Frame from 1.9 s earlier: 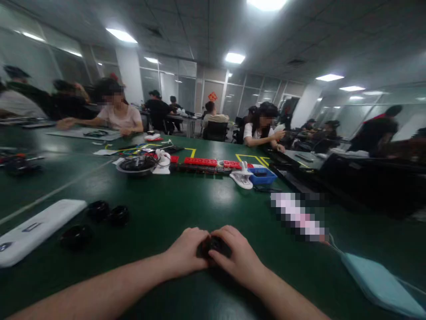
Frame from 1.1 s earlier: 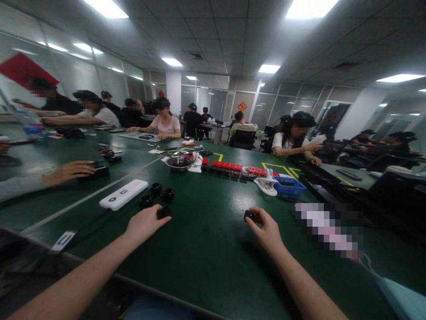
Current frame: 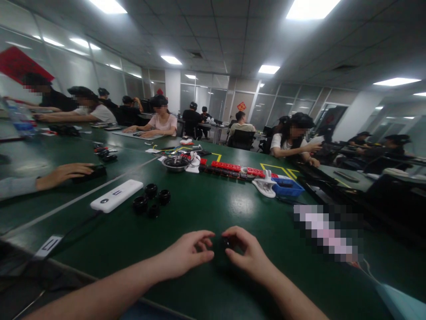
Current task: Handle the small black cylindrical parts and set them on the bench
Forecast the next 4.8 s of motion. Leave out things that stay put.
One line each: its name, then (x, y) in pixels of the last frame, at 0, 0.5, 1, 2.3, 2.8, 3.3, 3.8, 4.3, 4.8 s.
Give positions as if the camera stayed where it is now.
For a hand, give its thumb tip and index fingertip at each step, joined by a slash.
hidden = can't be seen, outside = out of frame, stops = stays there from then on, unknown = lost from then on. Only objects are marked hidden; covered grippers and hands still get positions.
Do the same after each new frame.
small black cylindrical part: (154, 212) (154, 212) (154, 212) (154, 212) (187, 207) (214, 203) (238, 199) stops
small black cylindrical part: (228, 243) (185, 205) (148, 204) hidden hidden hidden hidden hidden hidden
small black cylindrical part: (151, 190) (151, 190) (151, 190) (151, 190) (152, 189) (193, 189) (230, 188) (231, 188) (220, 184)
small black cylindrical part: (140, 204) (140, 204) hidden hidden (150, 199) (192, 197) (230, 195) stops
small black cylindrical part: (164, 196) (164, 196) (164, 196) (164, 196) (156, 193) (200, 192) (239, 191) stops
left hand: (217, 256)/(216, 243) (192, 209)/(193, 206) (152, 207)/(156, 196) unknown
right hand: (226, 248)/(222, 238) (235, 238)/(230, 228) (233, 232)/(229, 227) (152, 219)/(170, 203) (163, 186)/(167, 183) unknown

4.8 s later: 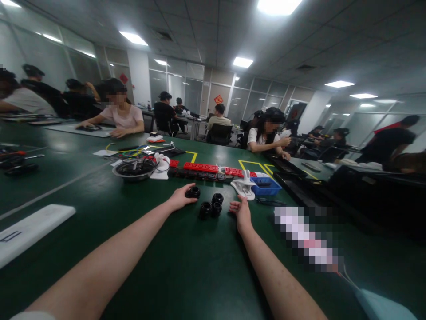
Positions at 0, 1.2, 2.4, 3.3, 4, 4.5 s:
small black cylindrical part: (193, 193) (190, 283) (197, 278) stops
left hand: (197, 197)/(197, 185) outside/(205, 273) (195, 305)/(202, 272) (194, 307)/(201, 276) (192, 304)/(202, 276) (194, 307)/(202, 276)

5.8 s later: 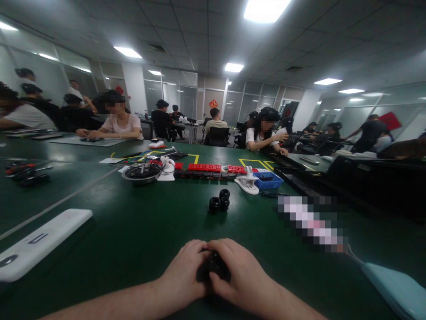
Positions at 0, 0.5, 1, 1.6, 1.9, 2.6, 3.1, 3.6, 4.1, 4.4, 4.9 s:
left hand: (209, 283)/(217, 262) (211, 284)/(217, 262) (212, 286)/(218, 261) (212, 285)/(220, 260) (212, 284)/(218, 261) (211, 286)/(218, 259) (212, 284)/(218, 260) (209, 282)/(217, 261) (212, 290)/(219, 258) (214, 291)/(219, 259) (210, 287)/(219, 253)
right hand: (217, 278)/(204, 250) (215, 279)/(205, 253) (210, 279)/(209, 251) (211, 278)/(209, 249) (218, 278)/(204, 252) (213, 280)/(207, 245) (217, 279)/(206, 250) (214, 280)/(206, 256) (212, 290)/(198, 248) (211, 284)/(206, 250) (211, 283)/(206, 243)

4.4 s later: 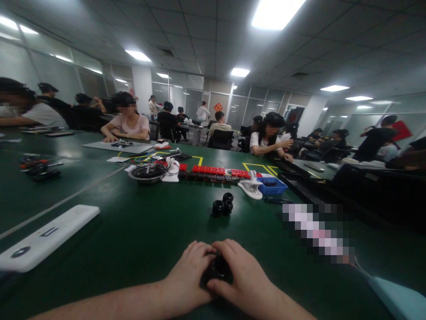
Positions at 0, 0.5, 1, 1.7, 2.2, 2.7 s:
left hand: (217, 295)/(222, 263) (213, 291)/(222, 257) (213, 288)/(222, 259) (216, 286)/(221, 259) stops

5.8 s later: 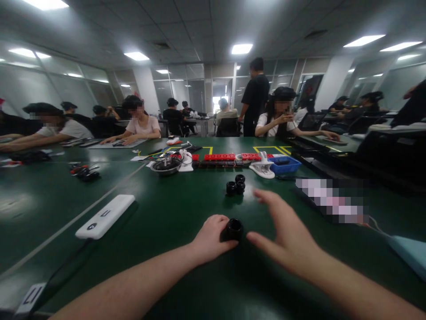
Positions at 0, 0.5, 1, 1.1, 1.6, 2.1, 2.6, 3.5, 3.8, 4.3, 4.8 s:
right hand: (247, 229)/(250, 198) (238, 235)/(230, 214) (233, 243)/(229, 216) (236, 238)/(229, 213) (235, 240)/(229, 213) (235, 244)/(232, 212) (242, 243)/(229, 218) (236, 242)/(231, 214) (243, 240)/(232, 216) (241, 241)/(229, 219) (237, 239)/(229, 216)

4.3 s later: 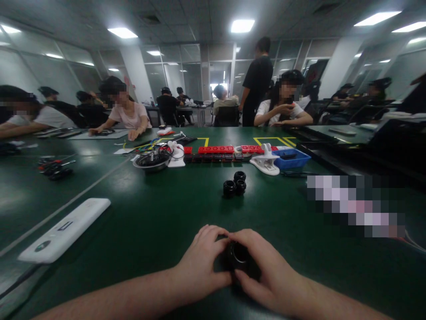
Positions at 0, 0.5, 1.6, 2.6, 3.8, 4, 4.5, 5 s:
right hand: (242, 272)/(226, 241) (237, 267)/(226, 237) (237, 272)/(226, 236) (241, 283)/(228, 234) (239, 274)/(231, 233) (235, 284)/(233, 228) (237, 271)/(228, 231) (235, 279)/(234, 231)

